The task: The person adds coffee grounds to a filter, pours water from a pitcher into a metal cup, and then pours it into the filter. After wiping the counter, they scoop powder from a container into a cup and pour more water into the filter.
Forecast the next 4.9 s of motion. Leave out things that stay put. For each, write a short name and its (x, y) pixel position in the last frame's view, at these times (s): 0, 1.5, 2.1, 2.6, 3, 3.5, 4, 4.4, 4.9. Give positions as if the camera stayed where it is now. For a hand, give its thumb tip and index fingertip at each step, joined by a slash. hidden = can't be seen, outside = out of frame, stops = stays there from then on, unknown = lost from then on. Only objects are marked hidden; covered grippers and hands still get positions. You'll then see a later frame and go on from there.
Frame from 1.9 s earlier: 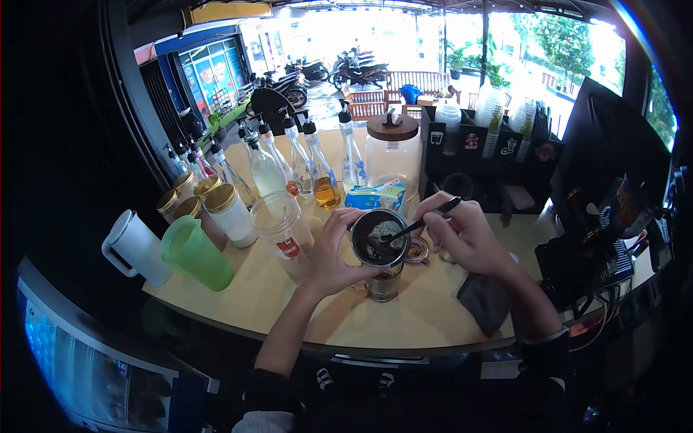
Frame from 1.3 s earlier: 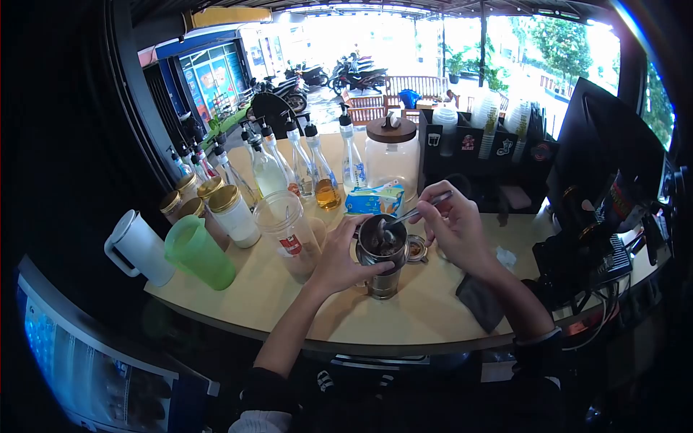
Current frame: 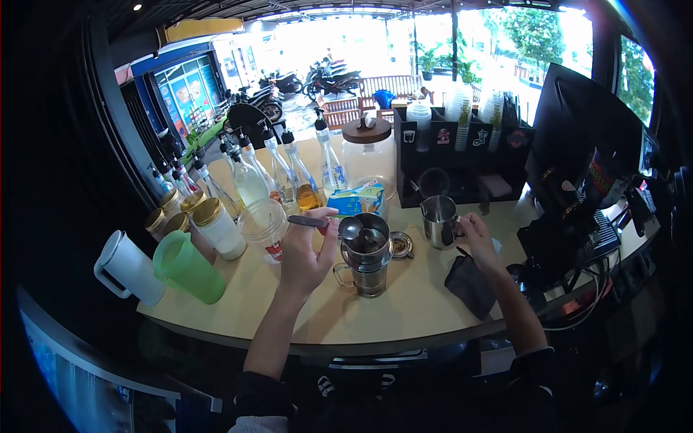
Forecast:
metal spoon: (327, 225) (333, 222) (333, 222) (330, 223) (315, 225) (319, 227) (329, 226) (347, 243) (350, 255)
small stainless steel pitcher: (440, 221) (379, 198) (382, 199) (376, 199) (367, 199) (378, 195) (390, 204) (401, 202) (417, 208)
left hand: (335, 220)/(333, 211) (341, 217)/(337, 203) (343, 216)/(337, 203) (337, 219)/(332, 203) (325, 221)/(319, 204) (329, 223)/(322, 207) (336, 223)/(333, 211) (351, 240)/(354, 229) (355, 256)/(359, 241)
right hand: (461, 215)/(459, 224) (384, 187)/(399, 179) (386, 187)/(402, 179) (382, 186)/(397, 177) (372, 187)/(387, 176) (382, 182)/(398, 173) (398, 193)/(410, 181) (404, 183)/(420, 183) (425, 184)/(439, 189)

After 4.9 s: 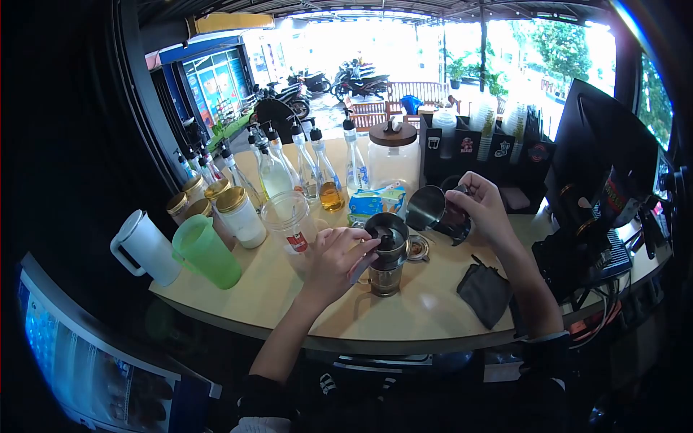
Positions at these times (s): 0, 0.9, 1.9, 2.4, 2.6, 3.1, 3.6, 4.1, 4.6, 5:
small stainless steel pitcher: (436, 211) (281, 200) (257, 285) (254, 283) (248, 280) (246, 275) (257, 281) (258, 283) (263, 285) (263, 288)
green plastic pitcher: (207, 252) (207, 252) (205, 248) (200, 255) (201, 256) (212, 255) (219, 256) (223, 259) (224, 261) (228, 262)
left hand: (373, 253)/(378, 238) (238, 264)/(227, 241) (211, 254)/(189, 236) (203, 272)/(187, 239) (204, 275)/(186, 239) (211, 281)/(193, 235) (216, 283)/(197, 235) (218, 286)/(200, 235) stops
right hand: (446, 188)/(459, 194) (297, 158)/(315, 170) (272, 273)/(276, 281) (272, 270)/(274, 279) (264, 266)/(268, 277) (261, 261)/(265, 271) (274, 267)/(278, 277) (275, 272)/(277, 280) (281, 275)/(283, 281) (280, 277)/(283, 283)

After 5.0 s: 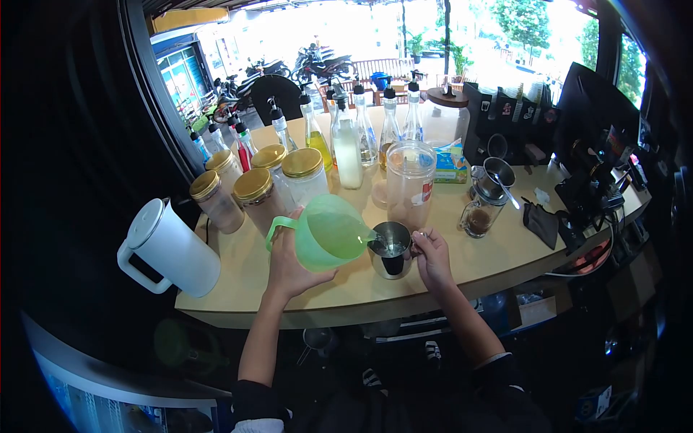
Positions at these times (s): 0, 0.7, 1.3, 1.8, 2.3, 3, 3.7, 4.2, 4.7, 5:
metal spoon: (508, 192) (508, 192) (508, 192) (508, 192) (508, 192) (508, 192) (510, 185) (507, 178) stops
small stainless steel pitcher: (391, 249) (392, 252) (378, 245) (366, 244) (418, 251) (529, 230) (539, 164) (532, 147) stops
green plastic pitcher: (329, 233) (332, 234) (311, 230) (292, 235) stops
left hand: (332, 265)/(298, 205) (334, 265)/(302, 206) (322, 263)/(281, 207) (315, 254)/(274, 220) (309, 262)/(262, 255) (477, 221)/(476, 201) (502, 188)/(510, 172) (497, 191)/(508, 179) unknown
right hand: (414, 231)/(419, 236) (415, 233)/(420, 239) (402, 225)/(406, 233) (395, 219)/(399, 227) (448, 229)/(453, 237) (550, 218)/(550, 224) (552, 148)/(556, 154) (539, 131)/(543, 136) (532, 128)/(539, 133) (531, 130)/(540, 135)

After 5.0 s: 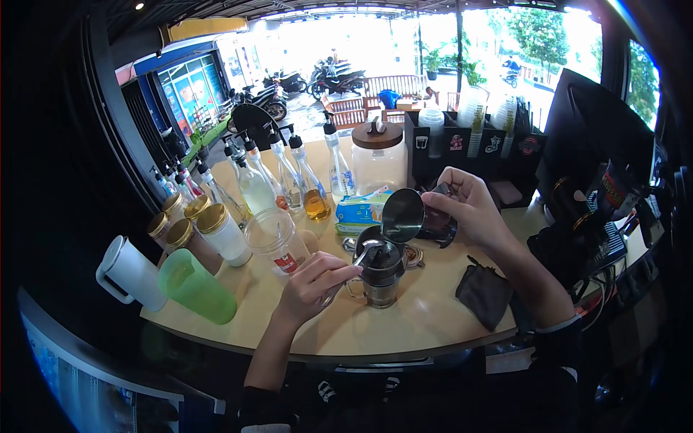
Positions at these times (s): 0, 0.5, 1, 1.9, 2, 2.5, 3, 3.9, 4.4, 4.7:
metal spoon: (355, 263) (357, 265) (359, 266) (356, 263) (354, 262) (352, 259) (352, 262) (353, 271) (359, 272) (369, 271)
small stainless steel pitcher: (416, 216) (417, 222) (419, 226) (409, 216) (409, 214) (414, 223) (426, 226) (431, 209) (451, 247) (449, 247)
right hand: (423, 190)/(443, 196) (422, 195)/(443, 200) (421, 200)/(438, 202) (411, 194)/(433, 196) (412, 194)/(434, 195) (416, 199)/(437, 200) (431, 202)/(453, 203) (440, 181)/(455, 187) (464, 225)/(472, 233) (466, 232)/(469, 239)

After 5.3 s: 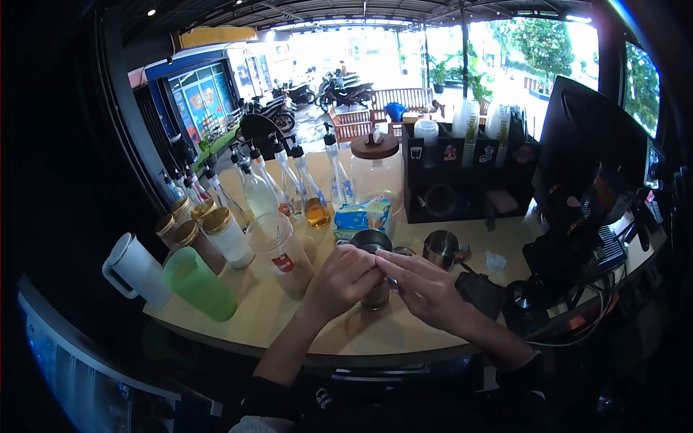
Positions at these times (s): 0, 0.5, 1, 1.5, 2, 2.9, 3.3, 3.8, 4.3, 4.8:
metal spoon: (382, 271) (385, 264) (387, 258) (393, 244) (395, 236) (396, 238) (398, 250) (402, 249) (401, 243) (398, 234)
left hand: (375, 275)/(379, 267) (379, 272)/(369, 241) (383, 272)/(357, 233) (370, 270)/(360, 220) (365, 269)/(367, 222) (365, 276)/(374, 226) (364, 277)/(373, 224) (365, 276)/(379, 227) (364, 279)/(379, 228) unknown
right hand: (392, 286)/(379, 257) (389, 276)/(384, 268) (396, 270)/(390, 258) (405, 248)/(402, 244) (414, 229)/(402, 231) (414, 218)/(403, 224) (414, 242)/(401, 246) (414, 244)/(401, 247) (416, 229)/(404, 234) (412, 216)/(402, 224)

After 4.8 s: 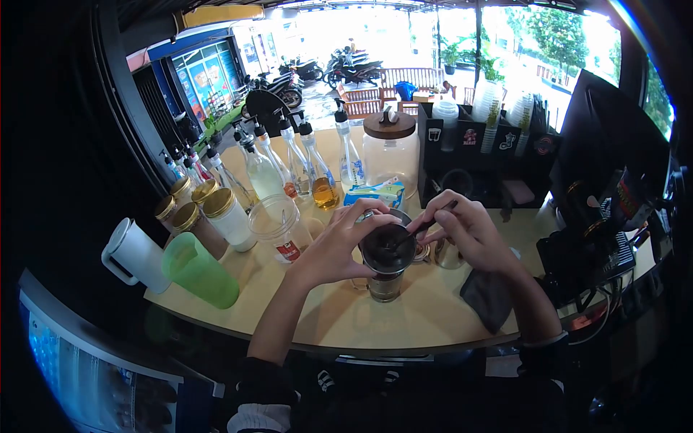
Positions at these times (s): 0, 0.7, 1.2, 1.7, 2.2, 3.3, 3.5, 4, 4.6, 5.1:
metal spoon: (420, 228) (421, 222) (432, 220) (429, 224) (420, 227) (417, 225) (422, 221) (418, 228) (422, 235) (418, 229)
right hand: (437, 208)/(425, 216) (430, 197)/(420, 209) (446, 195)/(433, 205) (439, 200)/(430, 211) (435, 211)/(424, 221) (429, 205)/(417, 214) (432, 203)/(420, 213) (429, 211)/(416, 221) (438, 211)/(424, 221) (430, 209)/(417, 221)

